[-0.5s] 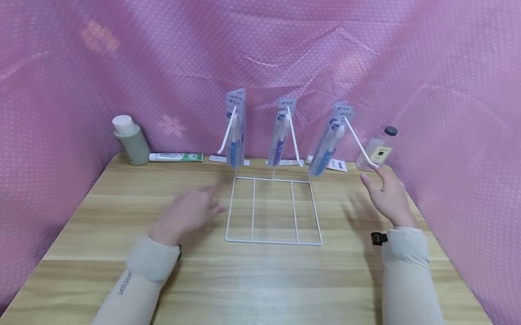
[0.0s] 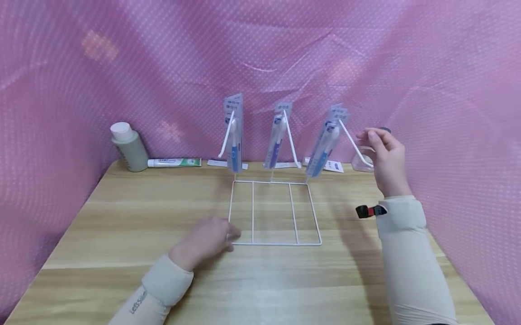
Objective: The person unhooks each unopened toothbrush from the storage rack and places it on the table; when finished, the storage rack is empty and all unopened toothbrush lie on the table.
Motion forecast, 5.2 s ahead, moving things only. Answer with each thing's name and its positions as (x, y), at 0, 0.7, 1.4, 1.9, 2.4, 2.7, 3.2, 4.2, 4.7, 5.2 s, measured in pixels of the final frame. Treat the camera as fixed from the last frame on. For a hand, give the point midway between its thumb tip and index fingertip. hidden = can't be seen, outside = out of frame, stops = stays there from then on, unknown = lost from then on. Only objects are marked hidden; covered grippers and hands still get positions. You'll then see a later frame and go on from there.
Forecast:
blue toothbrush in blister pack: (325, 143) (326, 143) (334, 160) (351, 194) (381, 218) (377, 221) (364, 223) stops
right hand: (362, 133) (345, 116) (345, 128) (361, 157) (383, 176) (372, 181) (351, 194) (354, 130) (342, 111) (337, 115)

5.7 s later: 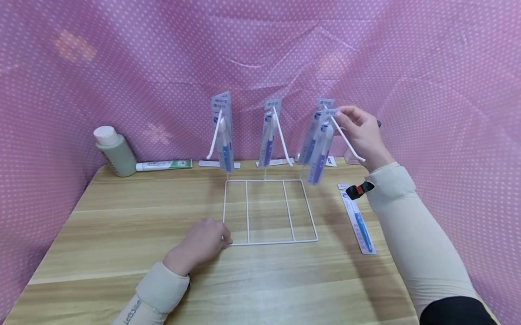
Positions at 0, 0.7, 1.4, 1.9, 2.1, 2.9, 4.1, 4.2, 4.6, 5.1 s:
purple toothbrush in blister pack: (322, 146) (341, 175) (354, 199) (378, 198) (383, 197) (373, 211) (369, 215) stops
right hand: (330, 115) (339, 133) (355, 154) (379, 150) (377, 152) (362, 179) (357, 188) (357, 186) (347, 139) (331, 102)

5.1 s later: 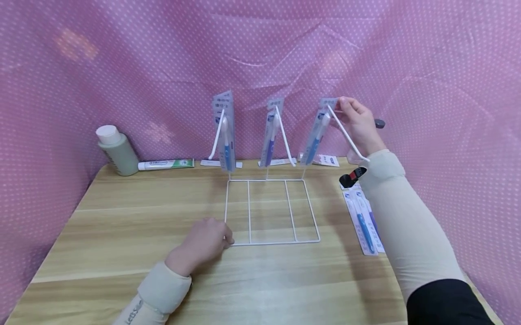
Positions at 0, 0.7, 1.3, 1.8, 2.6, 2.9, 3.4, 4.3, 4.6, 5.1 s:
blue toothbrush in blister pack: (318, 132) (320, 139) (341, 174) (358, 199) (395, 199) (395, 201) (389, 211) (385, 217) stops
right hand: (334, 101) (327, 109) (348, 140) (368, 160) (389, 158) (386, 165) (379, 178) (372, 186) (370, 185) (361, 167)

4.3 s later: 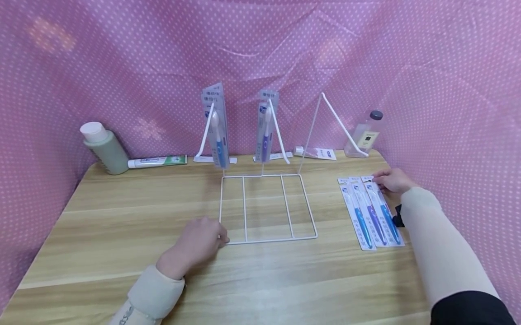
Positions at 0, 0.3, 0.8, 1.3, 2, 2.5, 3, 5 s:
purple toothbrush in blister pack: (266, 126) (266, 126) (266, 126) (266, 126) (265, 126) (265, 137) (281, 179) hidden
right hand: (370, 180) (368, 179) (359, 161) (291, 122) (271, 96) (270, 111) (280, 143) unknown

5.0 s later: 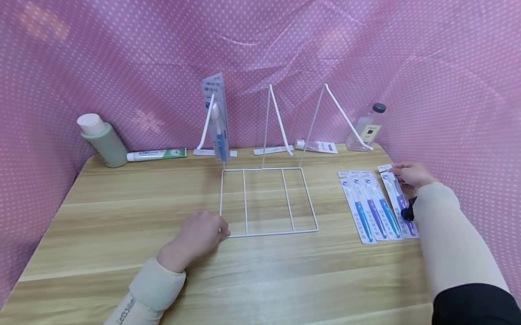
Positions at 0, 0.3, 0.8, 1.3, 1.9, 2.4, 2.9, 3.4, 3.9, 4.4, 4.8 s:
blue toothbrush in blister pack: (217, 124) (217, 124) (217, 124) (217, 124) (217, 124) (217, 124) (217, 124) (218, 123) (217, 126) (206, 162) (194, 183)
left hand: (223, 233) (223, 233) (223, 233) (223, 233) (224, 233) (221, 233) (195, 136) (198, 88) (202, 90) (191, 121) (183, 135)

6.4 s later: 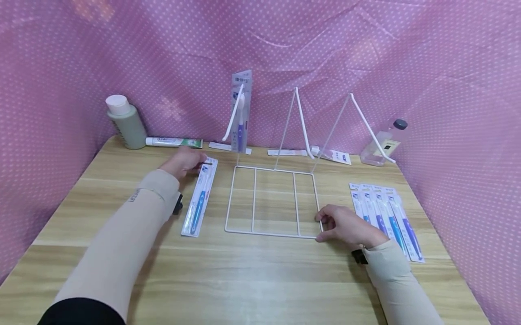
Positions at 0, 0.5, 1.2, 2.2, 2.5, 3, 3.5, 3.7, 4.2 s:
purple toothbrush in blister pack: (240, 114) (240, 114) (240, 114) (236, 122) (228, 134) (221, 161) (214, 167) (194, 160) (169, 172)
left hand: (204, 160) (194, 167) (220, 77) (231, 86) (224, 98) (221, 122) (206, 119) (184, 107) (168, 125)

